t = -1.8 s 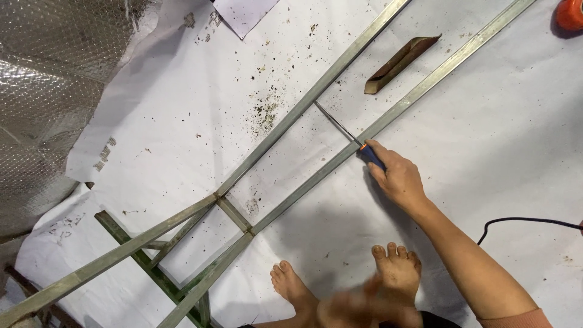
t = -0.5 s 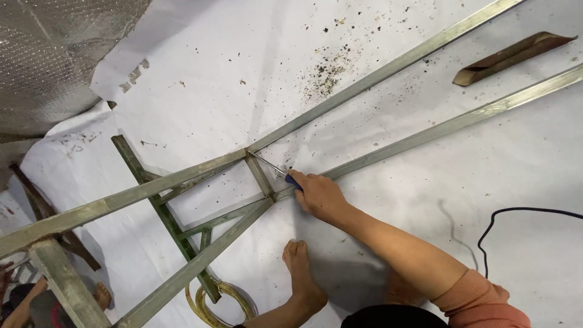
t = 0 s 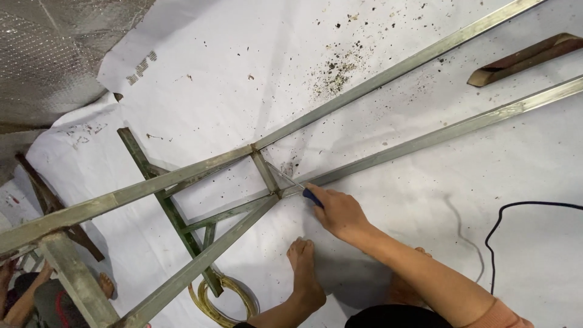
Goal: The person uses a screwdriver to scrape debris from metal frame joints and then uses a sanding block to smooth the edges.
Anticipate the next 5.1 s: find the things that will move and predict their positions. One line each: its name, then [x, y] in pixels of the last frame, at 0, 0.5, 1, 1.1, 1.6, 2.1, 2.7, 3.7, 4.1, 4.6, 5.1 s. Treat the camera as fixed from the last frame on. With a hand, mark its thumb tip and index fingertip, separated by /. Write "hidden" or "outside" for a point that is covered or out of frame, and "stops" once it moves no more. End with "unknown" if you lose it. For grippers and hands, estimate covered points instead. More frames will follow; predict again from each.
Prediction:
screwdriver with blue and orange handle: [302, 190] [347, 229] [336, 205] [341, 216] [319, 237] [314, 254] [317, 252] [316, 243] [307, 247] [297, 248] [299, 252]
left hand: [310, 257]/[306, 244] [273, 272]/[274, 254] [262, 230]/[263, 226] [259, 224]/[259, 219] [288, 234]/[288, 226] [324, 230]/[320, 228] [328, 235]/[324, 235] [330, 228]/[323, 230] [318, 231]/[317, 234] [309, 237]/[310, 235] [310, 239]/[311, 238]
right hand: [317, 208]/[310, 184] [367, 255]/[351, 226] [353, 242]/[347, 213] [355, 242]/[348, 216] [324, 255]/[320, 236] [317, 255]/[308, 253] [322, 268]/[317, 253] [324, 259]/[325, 245] [313, 266]/[306, 252] [298, 265]/[295, 252] [301, 275]/[301, 245]

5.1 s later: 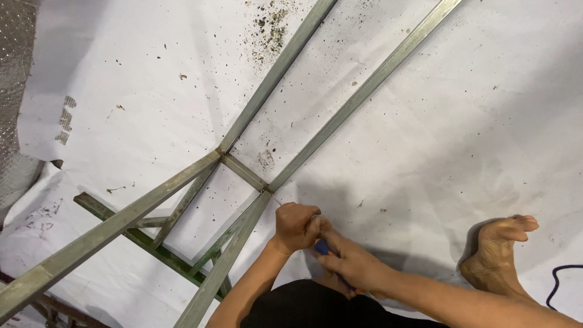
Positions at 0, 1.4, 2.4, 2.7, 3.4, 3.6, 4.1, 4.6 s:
screwdriver with blue and orange handle: [312, 237] [277, 182] [276, 192] [273, 193] [270, 188] [276, 187] [268, 193] [269, 193]
left hand: [317, 218]/[318, 216] [295, 220]/[292, 206] [278, 208]/[290, 204] [276, 203]/[294, 204] [244, 171]/[255, 180] [254, 163]/[260, 176] [245, 167]/[253, 176] [245, 168]/[254, 175]
right hand: [324, 260]/[312, 229] [293, 198]/[284, 174] [288, 208]/[283, 187] [279, 206]/[278, 188] [281, 201]/[281, 186] [285, 202]/[286, 187] [275, 207]/[277, 192] [276, 207]/[278, 193]

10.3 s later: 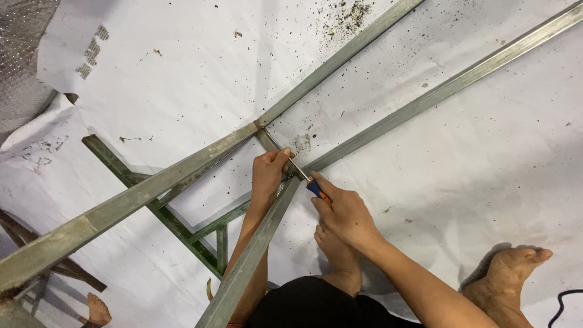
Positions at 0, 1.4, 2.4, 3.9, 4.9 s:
screwdriver with blue and orange handle: [307, 179] [305, 176] [301, 176] [364, 199] [366, 182]
left hand: [288, 149]/[293, 158] [286, 147]/[289, 153] [287, 148]/[290, 155] [337, 226]/[332, 226] [385, 183]/[366, 189]
right hand: [316, 198]/[313, 176] [314, 191]/[310, 174] [310, 195]/[310, 174] [389, 213]/[376, 197] [386, 190]/[394, 182]

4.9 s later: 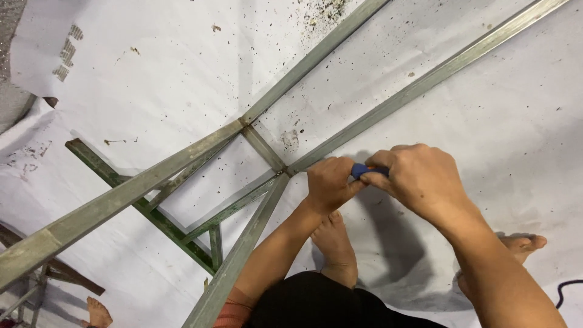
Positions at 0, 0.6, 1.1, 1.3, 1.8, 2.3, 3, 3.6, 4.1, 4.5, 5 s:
screwdriver with blue and orange handle: [348, 170] [337, 169] [341, 169] [355, 170] [380, 158] [340, 263] [241, 238] [210, 214] [210, 213] [210, 209] [205, 207]
left hand: [368, 171]/[349, 178] [360, 165]/[344, 177] [364, 170]/[343, 176] [374, 176]/[356, 172] [409, 255]/[415, 236] [321, 293]/[304, 294] [75, 285]/[24, 267] [147, 220]/[95, 214] [151, 211]/[173, 202] stops
right hand: [367, 178]/[376, 170] [359, 175]/[366, 169] [366, 176]/[370, 170] [395, 182]/[384, 158] [413, 180]/[417, 177] [371, 280]/[342, 260] [270, 255]/[251, 226] [229, 220]/[215, 204] [235, 212]/[222, 197] [231, 208]/[219, 193] [229, 207]/[215, 190]

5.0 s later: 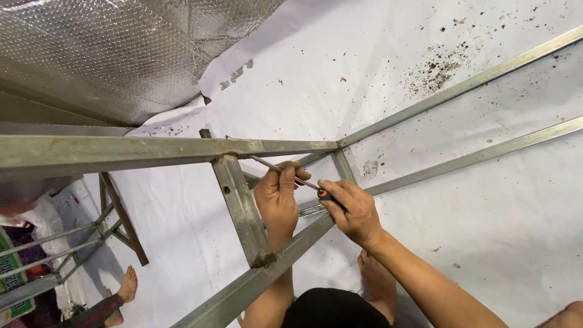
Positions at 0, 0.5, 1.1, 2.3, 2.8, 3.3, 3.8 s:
screwdriver with blue and orange handle: [313, 187] [311, 188] [314, 187] [306, 179] [316, 171] [314, 172] [320, 178]
left hand: [289, 168]/[301, 168] [284, 167]/[299, 166] [288, 168]/[300, 167] [282, 167]/[292, 164] [294, 164]/[304, 160] [296, 163]/[306, 160] [306, 168]/[311, 162]
right hand: [322, 198]/[318, 181] [319, 199]/[316, 182] [322, 199]/[319, 181] [318, 187]/[314, 171] [325, 182]/[320, 165] [327, 181]/[322, 164] [330, 188]/[326, 170]

